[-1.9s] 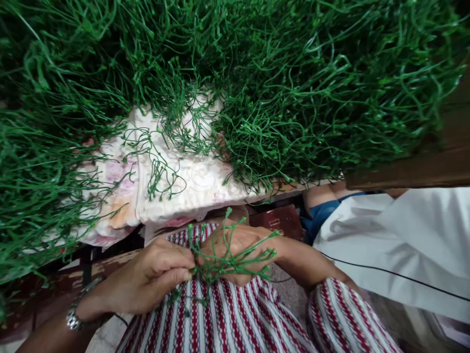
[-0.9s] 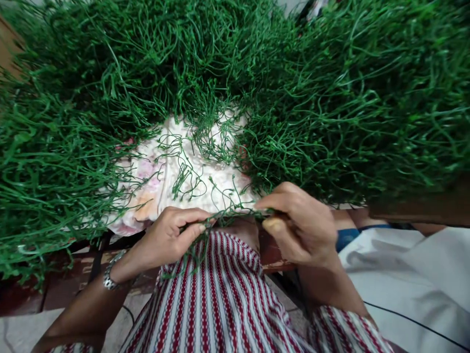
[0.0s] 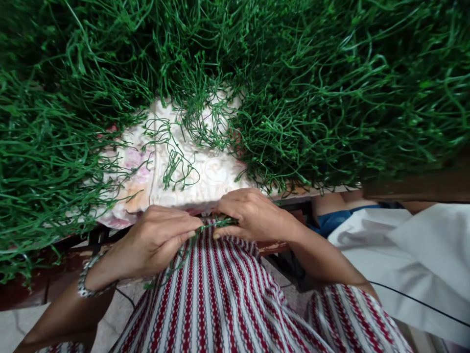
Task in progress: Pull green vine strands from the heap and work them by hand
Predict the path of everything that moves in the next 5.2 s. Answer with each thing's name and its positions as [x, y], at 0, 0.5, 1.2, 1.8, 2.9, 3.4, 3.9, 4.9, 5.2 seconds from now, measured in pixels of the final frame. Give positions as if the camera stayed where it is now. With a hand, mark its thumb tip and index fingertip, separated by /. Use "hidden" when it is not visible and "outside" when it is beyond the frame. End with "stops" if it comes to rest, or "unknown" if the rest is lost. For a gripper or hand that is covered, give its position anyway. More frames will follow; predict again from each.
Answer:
green branching vine sprig: [204, 228] [178, 224] [195, 225] [199, 190] [195, 200] [190, 202] [188, 198] [205, 213] [204, 212]
left hand: [190, 230]/[209, 229] [159, 225]/[177, 219] [192, 203]/[196, 196] [204, 167]/[205, 160] [193, 167]/[188, 172] [187, 160]/[189, 163] [187, 166]/[191, 168] [187, 215]/[197, 198] [194, 203]/[208, 201]
right hand: [212, 237]/[220, 218] [252, 213]/[264, 214] [357, 115]/[440, 25] [214, 201]/[210, 173] [201, 205]/[210, 214] unknown

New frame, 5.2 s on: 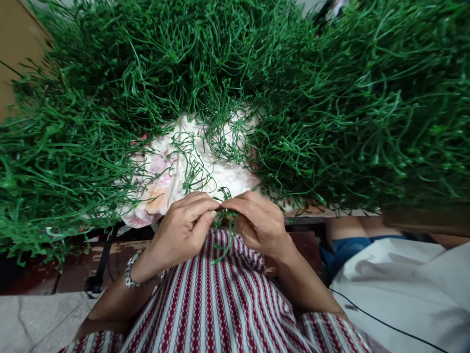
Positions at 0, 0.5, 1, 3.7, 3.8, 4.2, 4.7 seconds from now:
green branching vine sprig: [222, 221] [225, 215] [216, 218] [196, 198] [199, 196] [202, 203] [218, 212]
left hand: [213, 212]/[226, 211] [212, 212]/[219, 218] [206, 206]/[212, 210] [205, 174]/[203, 178] [210, 171]/[207, 175] [219, 161]/[212, 169] [219, 194]/[227, 188]
right hand: [238, 212]/[221, 205] [228, 219]/[217, 193] [213, 223]/[210, 206] unknown

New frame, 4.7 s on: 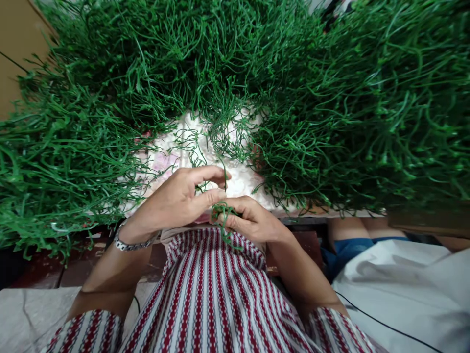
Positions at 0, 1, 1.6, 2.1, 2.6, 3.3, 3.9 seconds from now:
green branching vine sprig: [223, 211] [214, 195] [213, 196] [219, 201] [221, 243] [201, 206] [152, 165]
left hand: [224, 192]/[232, 187] [213, 188]/[210, 189] [214, 193]/[215, 194] [220, 204]/[219, 205] [206, 231]/[208, 246] [214, 200]/[213, 202] [185, 160]/[182, 163]
right hand: [220, 218]/[223, 225] [216, 208]/[213, 211] [246, 243]/[220, 183] [224, 207]/[225, 203] [223, 239]/[236, 240] [237, 219]/[227, 195] [199, 239]/[206, 246]

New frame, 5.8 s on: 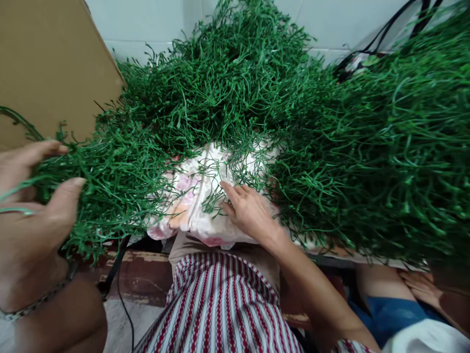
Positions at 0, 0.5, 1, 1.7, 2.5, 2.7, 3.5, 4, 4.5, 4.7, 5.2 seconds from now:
green branching vine sprig: [217, 199] [243, 196] [231, 200] [222, 230] [220, 232] [222, 233] [226, 233] [227, 239] [228, 228] [234, 224] [241, 225]
right hand: [225, 203]/[222, 184] [258, 197]/[250, 183] [242, 211]/[236, 192] [234, 192]/[230, 173] [223, 236]/[224, 220] [228, 234]/[229, 221] [225, 234]/[226, 237] [229, 256]/[233, 258] [255, 238]/[251, 244] [236, 234]/[232, 234] [234, 235]/[232, 232]

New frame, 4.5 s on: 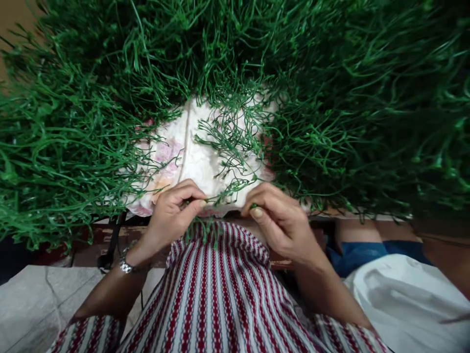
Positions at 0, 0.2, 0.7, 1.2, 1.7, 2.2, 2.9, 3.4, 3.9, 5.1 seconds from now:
green branching vine sprig: [217, 200] [225, 195] [233, 195] [228, 198] [237, 198] [230, 198] [228, 194] [231, 196] [231, 180] [221, 183]
left hand: [208, 199]/[211, 204] [217, 197]/[221, 199] [222, 202]/[227, 204] [217, 198]/[215, 200] [224, 202]/[227, 206] [223, 200]/[222, 200] [229, 189]/[220, 195] [233, 190]/[222, 196] [230, 179]/[222, 185] [222, 166]/[214, 173]
right hand: [250, 208]/[244, 215] [227, 206]/[223, 205] [225, 206]/[224, 203] [247, 205]/[246, 200] [274, 242]/[265, 233] [223, 206]/[223, 207] [224, 205]/[223, 214] [231, 209]/[227, 214] [272, 192]/[264, 196] [210, 219]/[211, 228]

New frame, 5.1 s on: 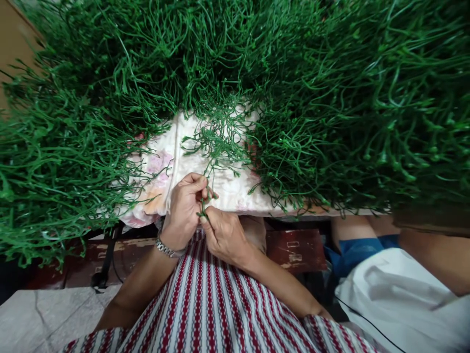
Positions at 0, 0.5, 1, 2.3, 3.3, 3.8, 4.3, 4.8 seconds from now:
green branching vine sprig: [207, 188] [216, 170] [224, 189] [197, 197] [202, 220] [212, 209] [207, 213] [204, 208]
left hand: [207, 172]/[200, 179] [207, 187]/[205, 191] [214, 215]/[215, 220] [159, 221]/[167, 220] [188, 225]/[191, 228] [201, 201]/[209, 201] [196, 203]/[200, 205] [195, 198]/[196, 200]

